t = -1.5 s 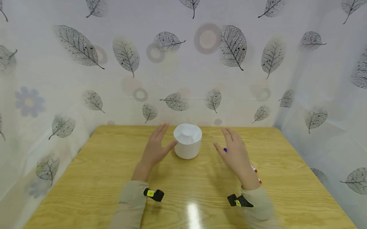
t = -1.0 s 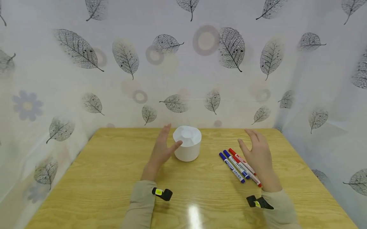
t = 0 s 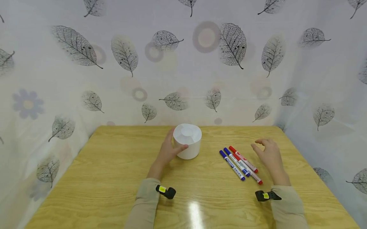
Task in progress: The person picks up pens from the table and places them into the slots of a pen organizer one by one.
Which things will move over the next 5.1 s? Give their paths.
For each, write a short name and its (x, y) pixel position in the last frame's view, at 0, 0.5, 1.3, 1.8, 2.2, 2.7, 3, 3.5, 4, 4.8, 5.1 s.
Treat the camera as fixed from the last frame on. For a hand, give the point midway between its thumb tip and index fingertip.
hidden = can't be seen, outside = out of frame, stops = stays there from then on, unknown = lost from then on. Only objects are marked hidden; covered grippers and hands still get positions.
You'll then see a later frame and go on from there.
red-capped white marker: (244, 159) (244, 159) (244, 159) (241, 159) (242, 158) (241, 155) (241, 150) (241, 140) (241, 134) (223, 129) (214, 129)
right hand: (254, 143) (252, 147) (245, 158) (247, 160) (249, 162) (250, 159) (250, 154) (252, 145) (252, 139) (233, 133) (224, 131)

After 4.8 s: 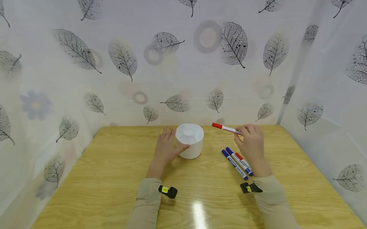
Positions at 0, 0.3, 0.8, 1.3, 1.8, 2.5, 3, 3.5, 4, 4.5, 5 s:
red-capped white marker: (228, 129) (219, 129) (210, 132) (206, 133) (198, 138) stops
red-capped white marker: (244, 162) (244, 162) (244, 162) (244, 162) (244, 162) (244, 162) (244, 162) (244, 162) (244, 162) (244, 162) (255, 167)
right hand: (236, 132) (228, 130) (218, 132) (212, 132) (204, 128) (218, 132) (230, 137) (235, 141) (239, 147) (246, 159) (245, 161)

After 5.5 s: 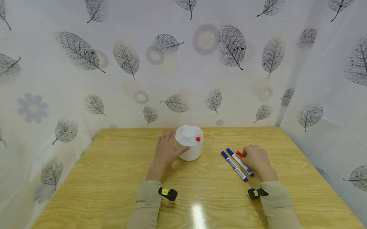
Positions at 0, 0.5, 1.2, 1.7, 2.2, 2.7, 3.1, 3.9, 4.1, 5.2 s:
red-capped white marker: (247, 158) (246, 150) (239, 140) (224, 132) (212, 125) (196, 127) (190, 130) (183, 139) stops
right hand: (244, 158) (243, 150) (236, 137) (220, 128) (208, 121) (192, 122) (186, 125) (191, 130) (196, 132) (227, 137)

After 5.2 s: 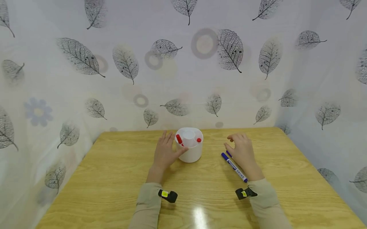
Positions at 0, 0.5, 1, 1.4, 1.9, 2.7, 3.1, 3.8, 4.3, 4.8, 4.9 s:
blue-capped white marker: (229, 154) (229, 154) (229, 154) (234, 159) (235, 159) (230, 146) (223, 137) (206, 119) (190, 116) (180, 118) (180, 118)
right hand: (226, 142) (229, 149) (233, 156) (234, 159) (234, 159) (230, 145) (222, 135) (204, 117) (189, 112) (180, 112) (179, 113)

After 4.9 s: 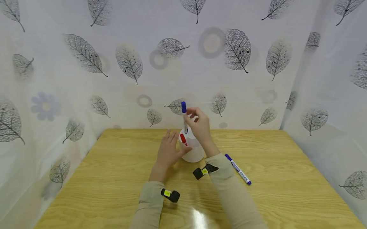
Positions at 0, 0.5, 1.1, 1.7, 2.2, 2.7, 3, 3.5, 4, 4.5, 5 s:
blue-capped white marker: (185, 118) (184, 126) (183, 143) stops
blue-capped white marker: (238, 169) (238, 169) (238, 169) (238, 169) (238, 169) (238, 169) (238, 169) (245, 172) (257, 179) (236, 156) (280, 164)
right hand: (185, 113) (183, 115) (191, 116) (209, 125) (220, 134) (224, 145) (226, 151) (229, 159) (231, 163) (225, 156) (229, 155)

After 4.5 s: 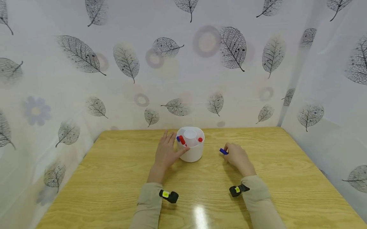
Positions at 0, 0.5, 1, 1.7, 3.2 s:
blue-capped white marker: (231, 156) (256, 161) (257, 154) (258, 138) (236, 107)
right hand: (223, 154) (227, 154) (224, 150) (219, 135) (205, 112)

